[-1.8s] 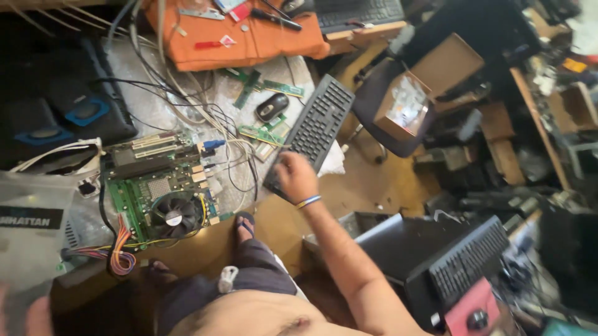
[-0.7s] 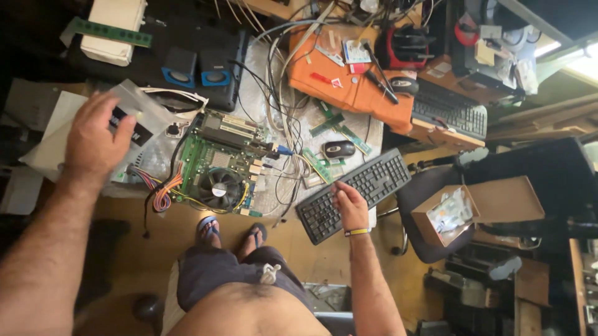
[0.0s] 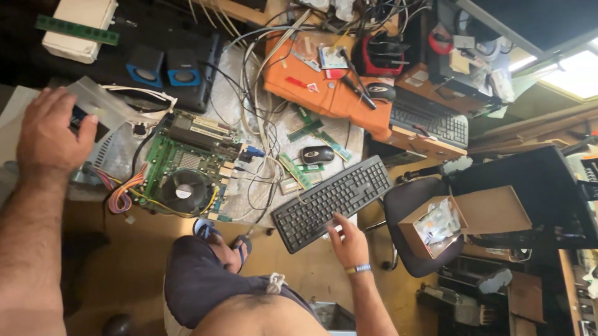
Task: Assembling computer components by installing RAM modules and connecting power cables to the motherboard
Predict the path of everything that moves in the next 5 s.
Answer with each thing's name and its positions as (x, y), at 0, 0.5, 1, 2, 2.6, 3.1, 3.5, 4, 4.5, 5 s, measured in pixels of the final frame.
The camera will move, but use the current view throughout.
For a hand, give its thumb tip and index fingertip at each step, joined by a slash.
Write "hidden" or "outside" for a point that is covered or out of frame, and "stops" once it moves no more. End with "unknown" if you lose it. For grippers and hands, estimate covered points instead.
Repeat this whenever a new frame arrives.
right hand: (329, 229)/(334, 216) (343, 248)/(349, 240) (340, 238)/(349, 237) (336, 240)/(348, 232) (336, 239)/(350, 242) (337, 241)/(347, 234) (337, 241)/(348, 239) (337, 240)/(348, 236) (338, 240)/(349, 240) (337, 239)/(351, 243)

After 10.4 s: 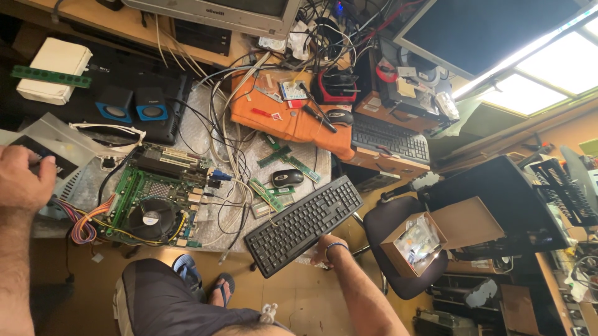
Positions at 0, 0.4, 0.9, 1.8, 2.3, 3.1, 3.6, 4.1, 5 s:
right hand: (314, 265)/(328, 267) (313, 266)/(329, 267) (315, 265)/(328, 267) (314, 266)/(328, 267) (314, 266)/(328, 267) (314, 265)/(330, 267) (315, 261)/(327, 259) (279, 234)/(284, 219) (283, 221)/(281, 219)

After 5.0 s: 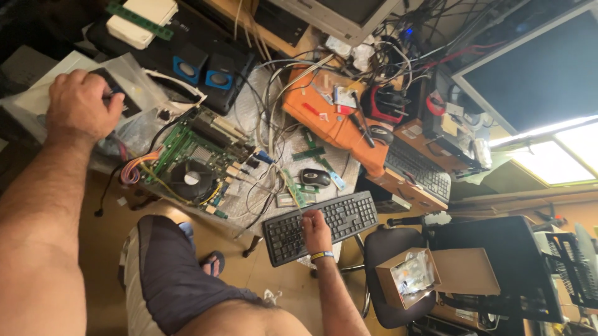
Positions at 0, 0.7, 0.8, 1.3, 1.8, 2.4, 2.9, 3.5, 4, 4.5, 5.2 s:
right hand: (306, 220)/(304, 218) (315, 216)/(314, 209) (316, 215)/(314, 209) (319, 214)/(317, 207) (321, 211)/(320, 206) stops

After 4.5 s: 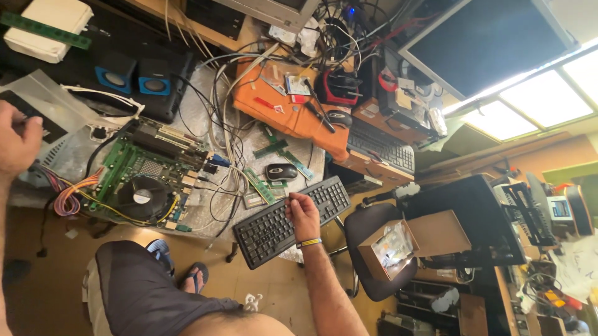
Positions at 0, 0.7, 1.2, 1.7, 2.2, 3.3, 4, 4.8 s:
left hand: (40, 116)/(24, 118) (40, 117)/(21, 121) (39, 119)/(20, 122) (38, 119)/(16, 121) (35, 120)/(14, 121) (32, 117)/(11, 121) (36, 135)/(24, 123) outside
right hand: (292, 200)/(291, 196) (292, 203)/(291, 197) (292, 203)/(291, 198) (288, 208)/(287, 202) (281, 205)/(279, 200) (276, 213)/(272, 207) (262, 211)/(270, 199) outside

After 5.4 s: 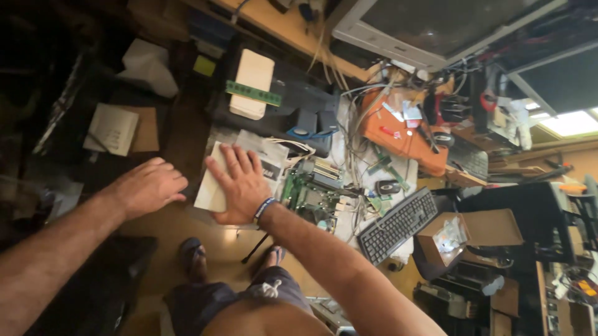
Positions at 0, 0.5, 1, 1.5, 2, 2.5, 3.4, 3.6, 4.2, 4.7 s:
black power cable: (100, 145) (103, 148) (98, 139) (105, 277) (209, 302) (38, 51) outside outside hidden hidden
left hand: (185, 203)/(178, 188) (183, 200)/(177, 187) (89, 141)/(73, 141) (144, 264)/(128, 241) (253, 316)/(197, 267) (102, 191)/(110, 182) outside (8, 56)/outside (233, 271)/(237, 255) (220, 288)/(224, 272)
right hand: (214, 215)/(206, 157) (213, 216)/(206, 158) (211, 219)/(206, 163) (229, 190)/(223, 160) (195, 319)/(179, 302) outside (144, 63)/(137, 45) (221, 141)/(216, 127) (356, 253)/(351, 246) (390, 236)/(392, 223)

